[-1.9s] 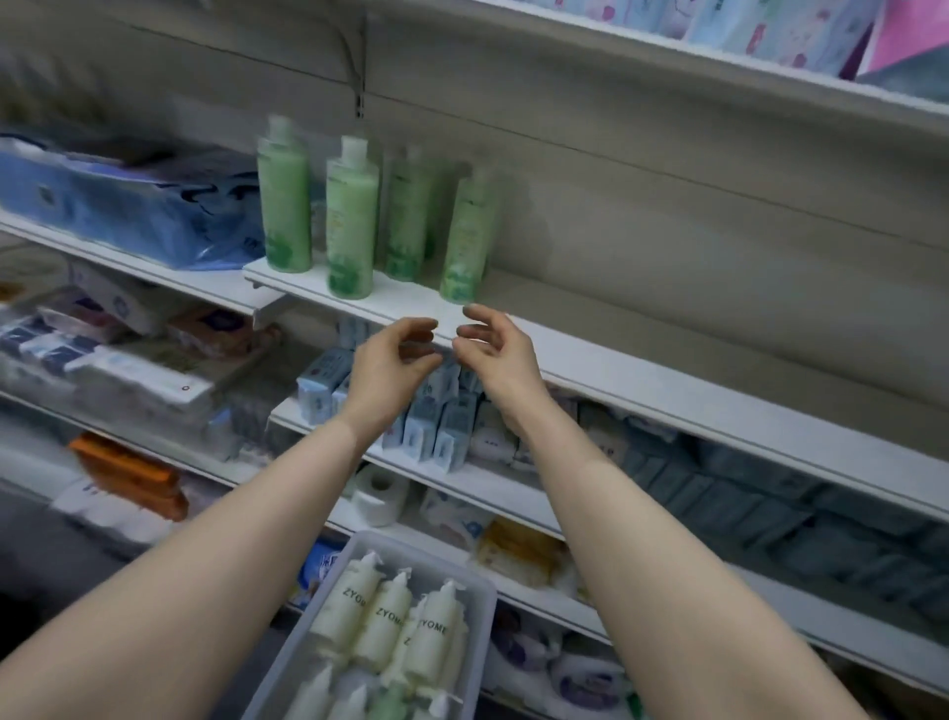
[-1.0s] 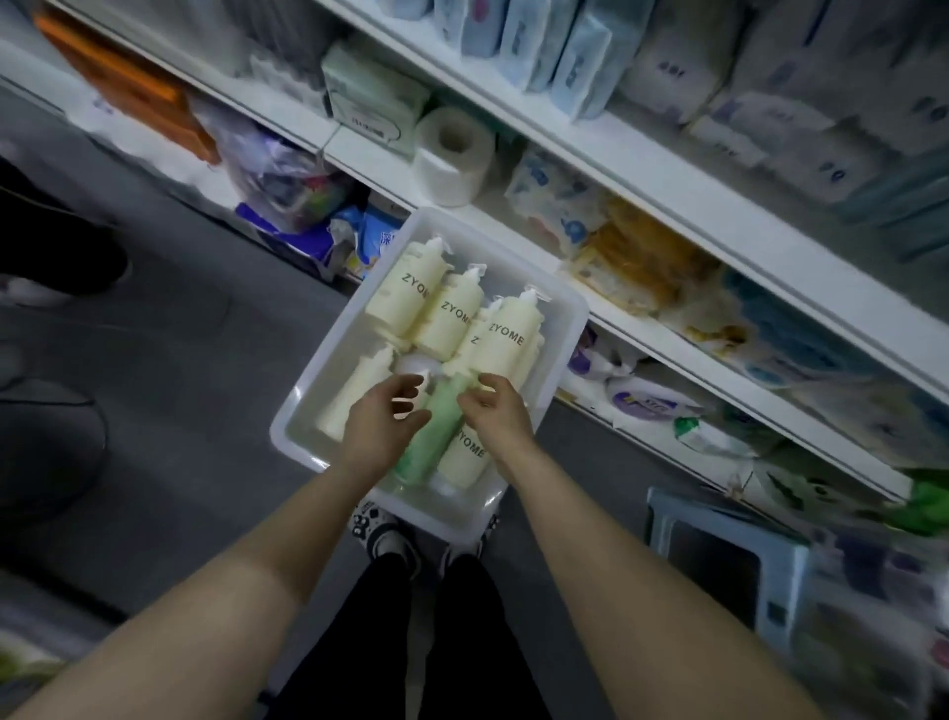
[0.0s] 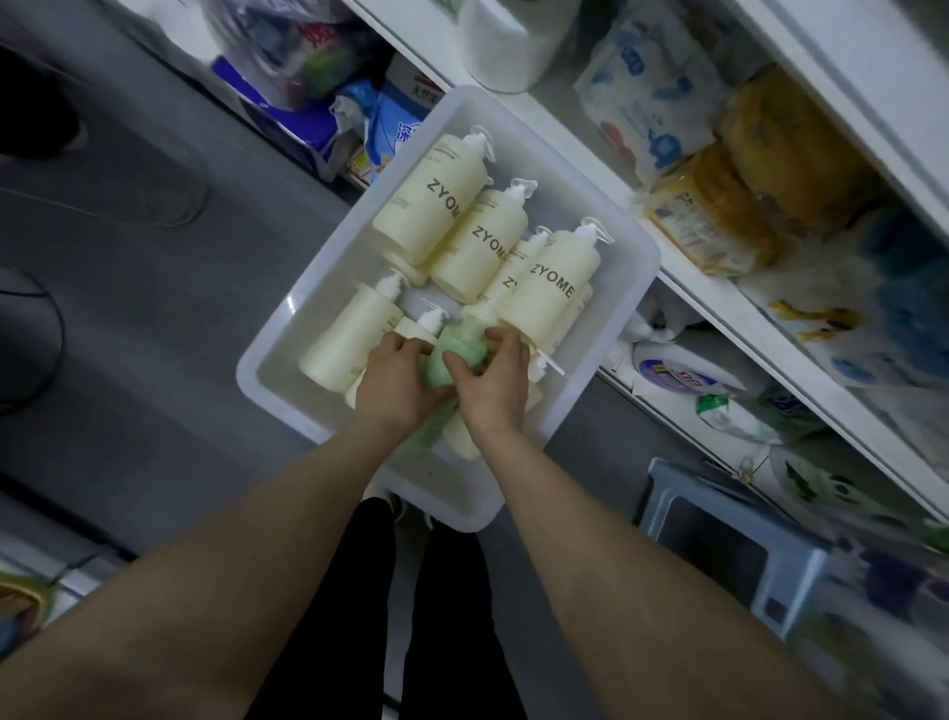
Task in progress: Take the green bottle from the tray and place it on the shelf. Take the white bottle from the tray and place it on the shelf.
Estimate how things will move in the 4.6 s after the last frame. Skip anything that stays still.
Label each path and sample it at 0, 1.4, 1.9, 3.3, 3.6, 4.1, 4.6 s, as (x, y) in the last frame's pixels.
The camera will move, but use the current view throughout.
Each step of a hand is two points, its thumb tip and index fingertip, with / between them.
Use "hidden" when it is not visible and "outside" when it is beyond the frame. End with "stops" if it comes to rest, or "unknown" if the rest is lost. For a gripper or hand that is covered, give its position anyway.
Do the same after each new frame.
left hand: (459, 384)/(428, 353) (562, 306)/(534, 91) unknown
right hand: (446, 355)/(486, 331) outside unknown

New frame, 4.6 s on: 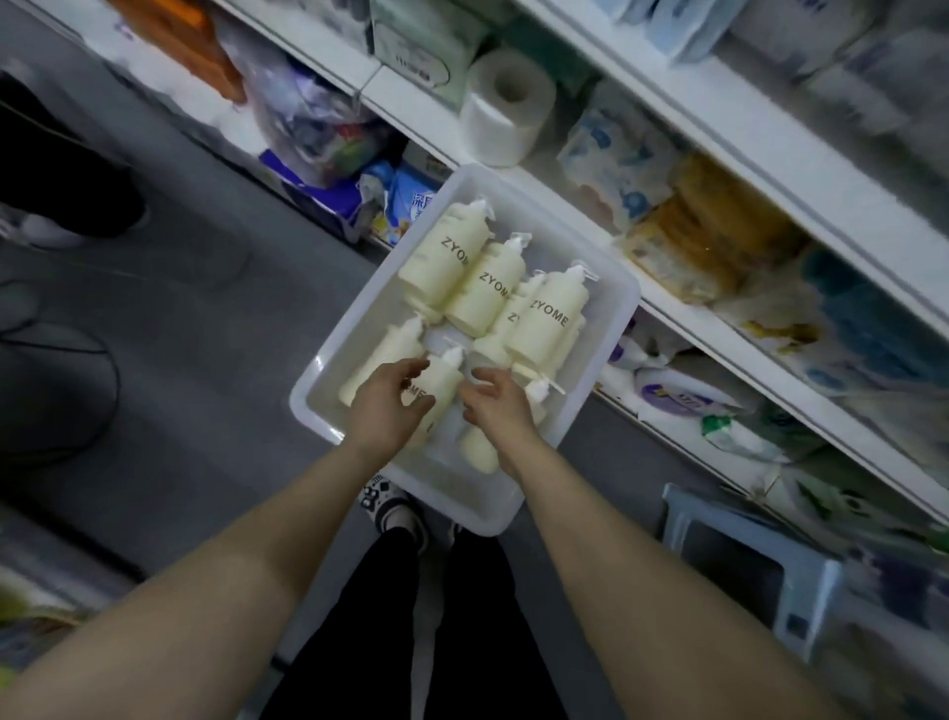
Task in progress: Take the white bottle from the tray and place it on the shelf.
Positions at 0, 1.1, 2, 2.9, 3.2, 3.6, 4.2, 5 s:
white ZYOME pump bottle: (432, 392) (430, 398) (460, 367) hidden hidden hidden hidden hidden
left hand: (433, 401)/(426, 363) (426, 432)/(407, 387) (461, 424)/(455, 382) unknown
right hand: (457, 384)/(468, 372) (432, 370)/(451, 385) (452, 342)/(467, 330) unknown

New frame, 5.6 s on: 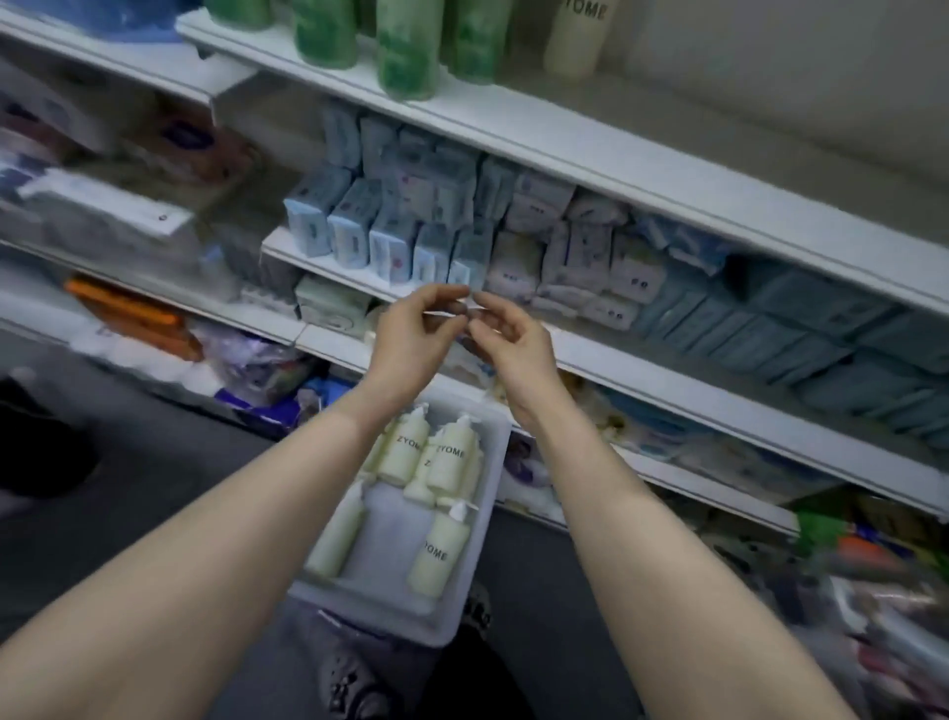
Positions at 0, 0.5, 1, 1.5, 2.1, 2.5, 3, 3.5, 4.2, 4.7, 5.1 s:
white ZYOME pump bottle: (439, 552) (439, 552) (439, 552) (435, 546) (405, 524) (412, 462) (501, 236) (611, 42) (580, 18) stops
left hand: (460, 321)/(464, 296) (413, 512)/(412, 489) (438, 575)/(421, 543) (447, 576)/(423, 552) (423, 550)/(399, 519) (422, 506)/(400, 450) (517, 292)/(475, 223) (614, 109)/(577, 29) (579, 85)/(531, 25) (575, 81)/(535, 22) (547, 92)/(525, 33)
right hand: (474, 329)/(474, 303) (445, 494)/(441, 476) (451, 520)/(447, 504) (448, 520)/(441, 506) (412, 486)/(412, 491) (419, 411)/(426, 415) (526, 176)/(517, 196) outside/(625, 0) outside (584, 14)/outside (579, 62)/(610, 42)

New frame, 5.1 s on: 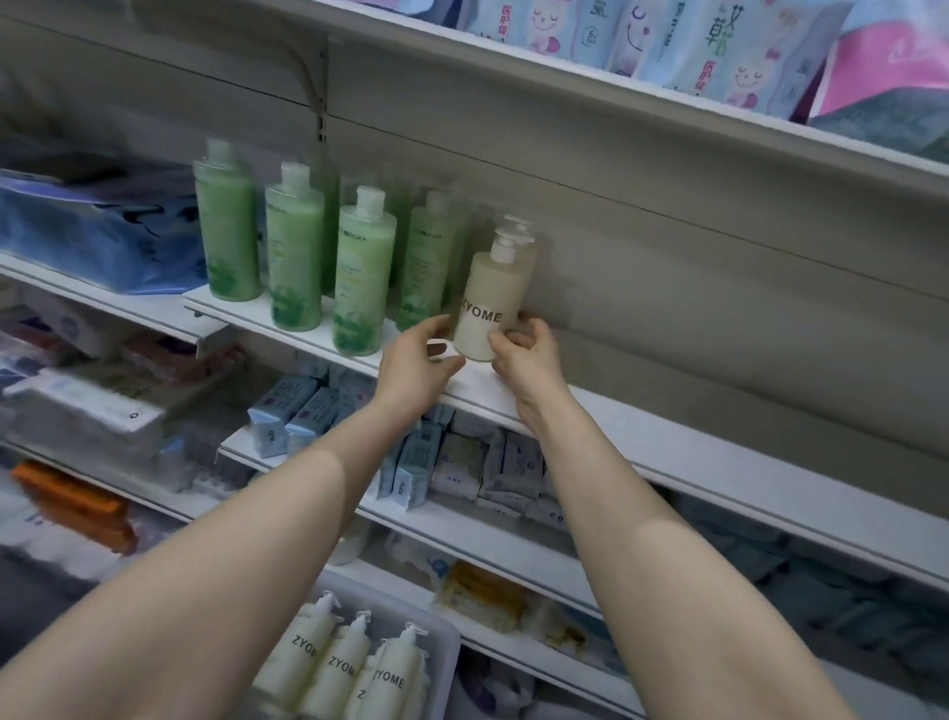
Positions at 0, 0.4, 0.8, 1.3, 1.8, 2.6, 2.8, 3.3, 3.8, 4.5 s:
white ZYOME pump bottle: outside outside outside outside outside outside outside (337, 634) (429, 428) (432, 326)
left hand: (463, 357)/(447, 316) (379, 472)/(373, 436) (264, 693)/(264, 649) outside outside outside outside (326, 708)/(339, 624) (431, 486)/(417, 405) (436, 374)/(425, 301)
right hand: (488, 336)/(514, 318) (401, 467)/(417, 433) (301, 666)/(311, 635) outside outside outside (319, 716)/(322, 714) (350, 597)/(354, 584) (436, 408)/(451, 388) (428, 310)/(457, 281)

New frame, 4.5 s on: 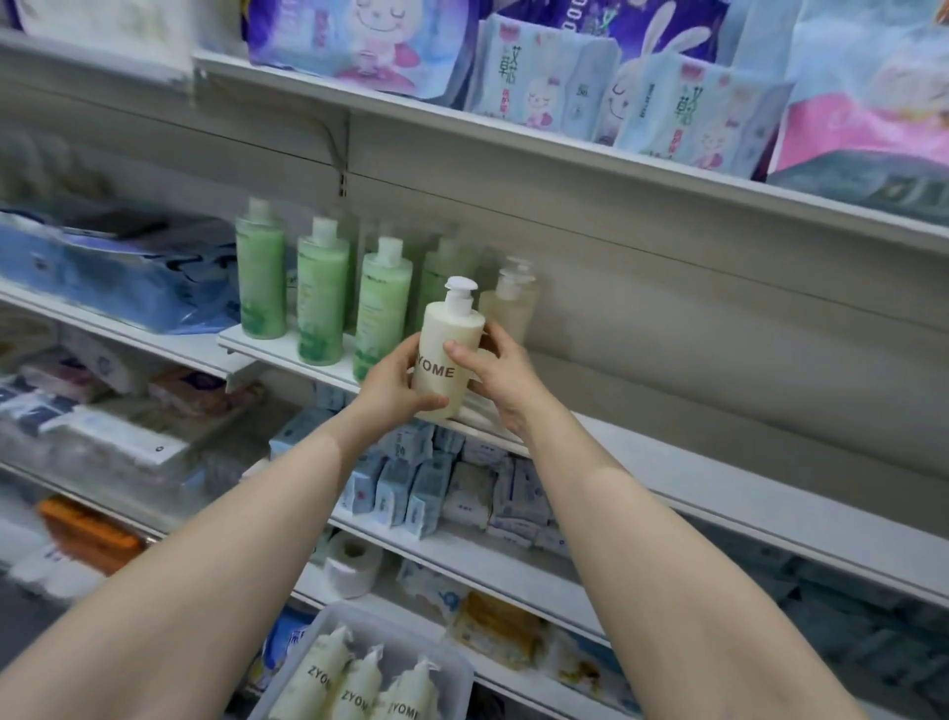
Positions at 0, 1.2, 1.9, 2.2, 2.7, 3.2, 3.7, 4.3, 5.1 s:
white ZYOME pump bottle: (408, 696) (408, 696) (408, 696) (403, 718) (404, 719) outside (395, 703) (485, 539) (592, 355)
left hand: (448, 402)/(438, 336) (397, 535)/(392, 487) outside/(358, 706) outside outside outside outside/(369, 704) (503, 615)/(469, 521) (610, 396)/(569, 372)
right hand: (442, 343)/(467, 317) (430, 516)/(434, 494) (403, 705)/(413, 685) (413, 693)/(424, 690) (410, 681)/(413, 690) (402, 690)/(408, 696) (408, 658)/(409, 657) (501, 507)/(503, 496) (608, 329)/(609, 332)

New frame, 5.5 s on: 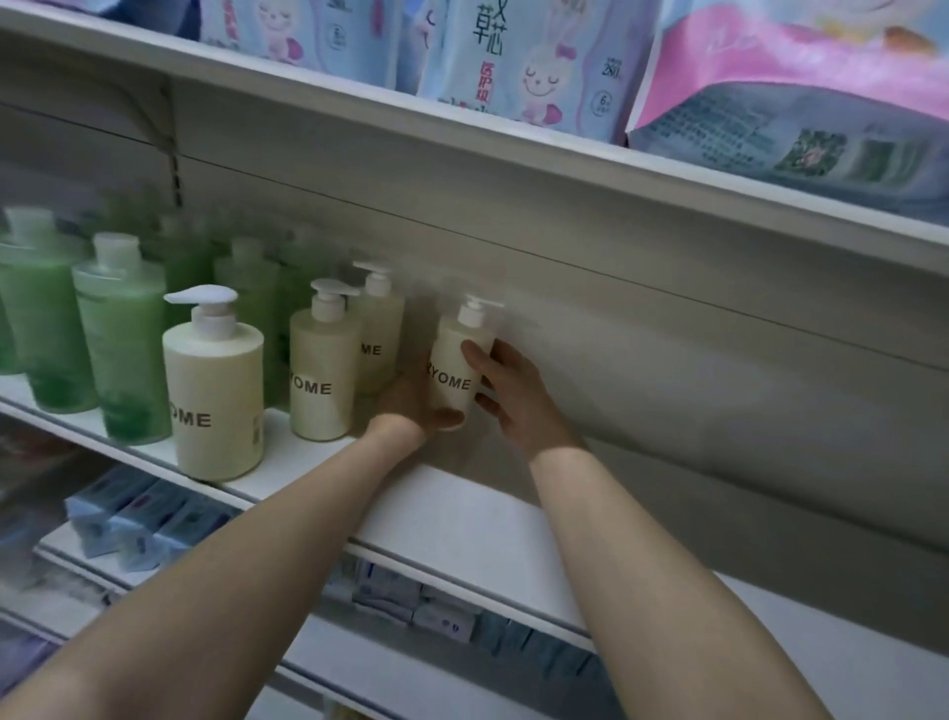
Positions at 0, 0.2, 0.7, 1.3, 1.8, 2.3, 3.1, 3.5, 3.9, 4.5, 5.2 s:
white ZYOME pump bottle: outside outside outside outside outside outside outside outside outside outside (225, 683)
left hand: (469, 419)/(442, 363) (465, 410)/(442, 359) (466, 403)/(447, 356) (400, 480)/(395, 423) (194, 711)/(208, 658) outside outside outside outside outside outside/(159, 716)
right hand: (464, 352)/(467, 341) (461, 347)/(466, 334) (458, 352)/(469, 339) (422, 434)/(454, 418) (239, 688)/(289, 626) outside outside outside outside outside (208, 679)/(263, 613)

